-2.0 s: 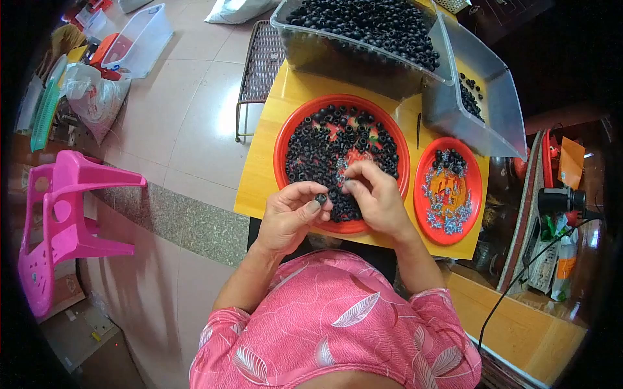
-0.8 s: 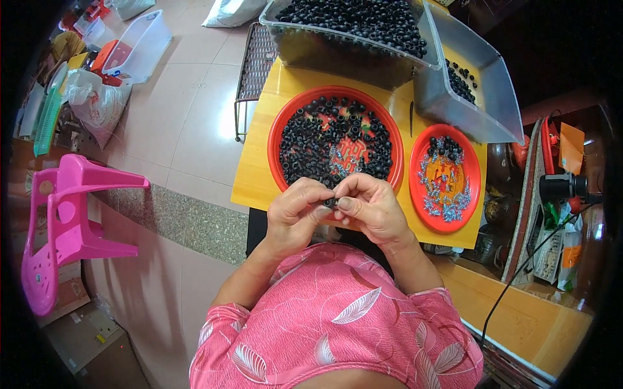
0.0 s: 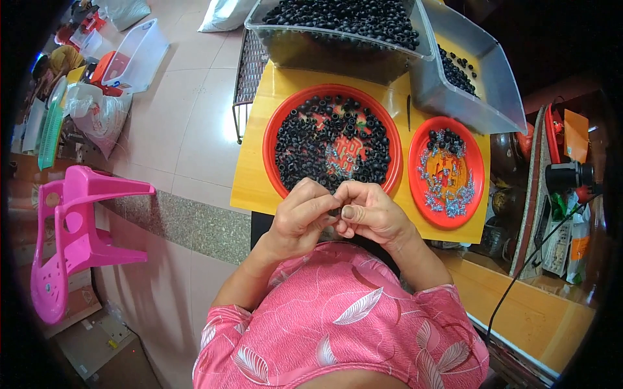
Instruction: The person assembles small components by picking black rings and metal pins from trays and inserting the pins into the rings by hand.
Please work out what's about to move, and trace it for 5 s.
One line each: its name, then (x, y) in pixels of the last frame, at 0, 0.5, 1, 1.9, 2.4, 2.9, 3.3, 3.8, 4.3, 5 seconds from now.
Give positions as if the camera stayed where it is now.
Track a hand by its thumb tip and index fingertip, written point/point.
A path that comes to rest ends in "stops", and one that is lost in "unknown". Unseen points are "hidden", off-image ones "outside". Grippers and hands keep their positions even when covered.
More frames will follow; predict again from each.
black plastic ring: (335, 211) (336, 213) (336, 205) (323, 196) (326, 196) (325, 193) (326, 194) (327, 201) (330, 207) (345, 207)
left hand: (335, 217)/(338, 203) (337, 223)/(340, 206) (334, 214)/(340, 200) (319, 204)/(323, 188) (324, 202)/(327, 185) (320, 200)/(324, 182) (321, 202)/(325, 184) (325, 210)/(329, 192) (330, 215)/(333, 201) (348, 218)/(352, 196)
right hand: (346, 209)/(336, 204) (345, 209)/(334, 214) (342, 203)/(336, 204) (339, 191)/(336, 184) (343, 194)/(344, 187) (343, 201)/(344, 193) (346, 201)/(346, 192) (342, 203)/(340, 197) (340, 204)/(339, 200) (352, 212)/(347, 209)

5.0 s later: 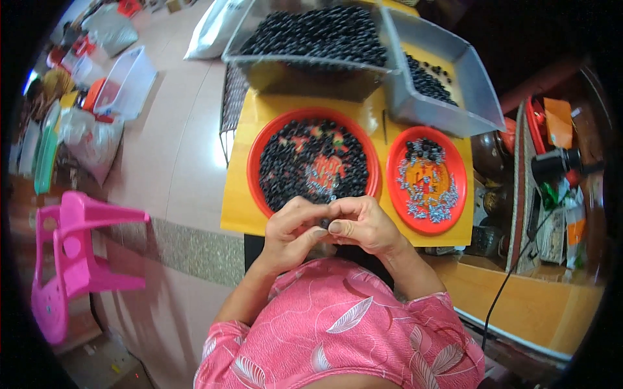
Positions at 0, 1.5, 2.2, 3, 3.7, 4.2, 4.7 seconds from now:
left hand: (328, 234)/(329, 213) (440, 251)/(450, 271) (430, 280)/(428, 287) (399, 309)/(394, 300) (317, 257)/(312, 259) (277, 133)/(276, 127) (285, 142)/(285, 137)
right hand: (331, 228)/(326, 226) (181, 353)/(170, 339) (215, 361)/(205, 352) (264, 323)/(260, 312) (334, 178)/(328, 172) (345, 163)/(343, 159) (337, 194)/(337, 189)

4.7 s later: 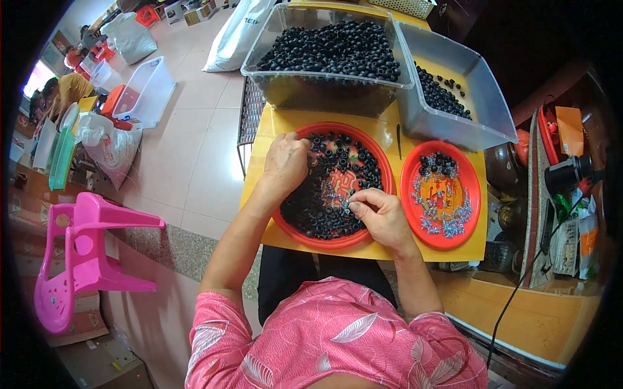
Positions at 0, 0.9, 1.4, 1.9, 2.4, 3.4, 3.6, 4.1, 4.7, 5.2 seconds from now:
black plastic ring: hidden (327, 231) (335, 237) (325, 223) (328, 216) (327, 213) (330, 214) (317, 213) (324, 232) (307, 216)
small metal pin: (347, 203) (332, 228) hidden hidden hidden hidden hidden hidden hidden hidden
left hand: (303, 155)/(303, 150) (325, 235)/(326, 221) (331, 241)/(335, 232) (323, 228)/(327, 217) (325, 222)/(328, 210) (325, 217)/(327, 206) (328, 215)/(329, 210) (310, 215)/(317, 203) (320, 234)/(328, 223) (299, 220)/(309, 204)
right hand: (352, 207)/(352, 202) (338, 234)/(337, 226) (342, 236)/(338, 236) (333, 221)/(329, 222) (335, 218)/(333, 221) (333, 216)/(329, 212) (336, 216)/(333, 214) (342, 196)/(344, 193) (328, 232)/(331, 226) (342, 186)/(340, 182)

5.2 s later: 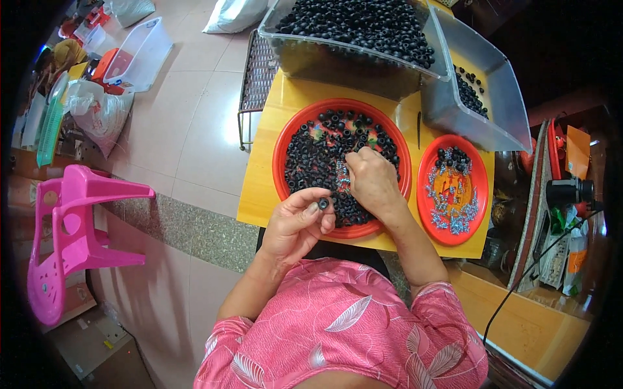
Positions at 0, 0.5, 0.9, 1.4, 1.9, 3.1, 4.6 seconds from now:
black plastic ring: (323, 203) (327, 214) (332, 223) (332, 232) (333, 235) hidden hidden
left hand: (315, 208)/(325, 190) (325, 223)/(325, 204) (331, 232)/(332, 213) (331, 236)/(334, 222) (333, 240)/(336, 227) (300, 129)/(303, 123) (318, 216)/(321, 198)
right hand: (356, 169)/(355, 165) (347, 206)/(342, 198) (345, 223)/(339, 213) (347, 233)/(345, 224) (345, 237)/(332, 232) (412, 152)/(413, 138) (353, 200)/(347, 193)

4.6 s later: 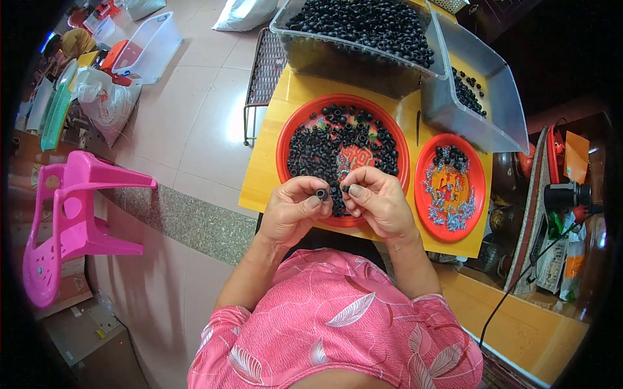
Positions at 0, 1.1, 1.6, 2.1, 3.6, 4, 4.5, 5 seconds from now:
black plastic ring: (321, 194) (304, 190) (315, 191) (326, 196) (332, 204) (335, 215) (343, 234) hidden
small metal pin: hidden hidden (335, 174) (329, 195) hidden hidden hidden hidden
left hand: (318, 202)/(321, 185) (296, 192)/(303, 178) (307, 194)/(314, 181) (324, 203)/(325, 187) (329, 211)/(333, 196) (334, 220)/(335, 207) (342, 239)/(347, 227) (326, 217)/(327, 194)
right hand: (352, 188)/(346, 182) (344, 155)/(348, 153) (342, 177)/(342, 170) (342, 201)/(338, 191) (347, 208)/(345, 200) (349, 214)/(344, 205) (354, 234)/(346, 228) (454, 137)/(436, 126)

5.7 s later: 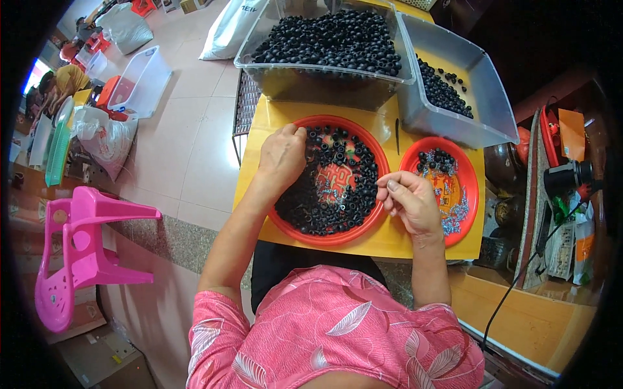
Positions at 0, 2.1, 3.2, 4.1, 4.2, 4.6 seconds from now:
black plastic ring: hidden (313, 210) (318, 246) (295, 227) stops
left hand: (297, 143)/(302, 136) (305, 210)/(313, 199) (314, 249)/(322, 242) (287, 229)/(293, 218) stops
right hand: (391, 182)/(382, 183) (435, 186)/(435, 185) (322, 244)/(324, 236) (340, 175)/(340, 167) (339, 174)/(338, 166) (337, 182)/(336, 178)

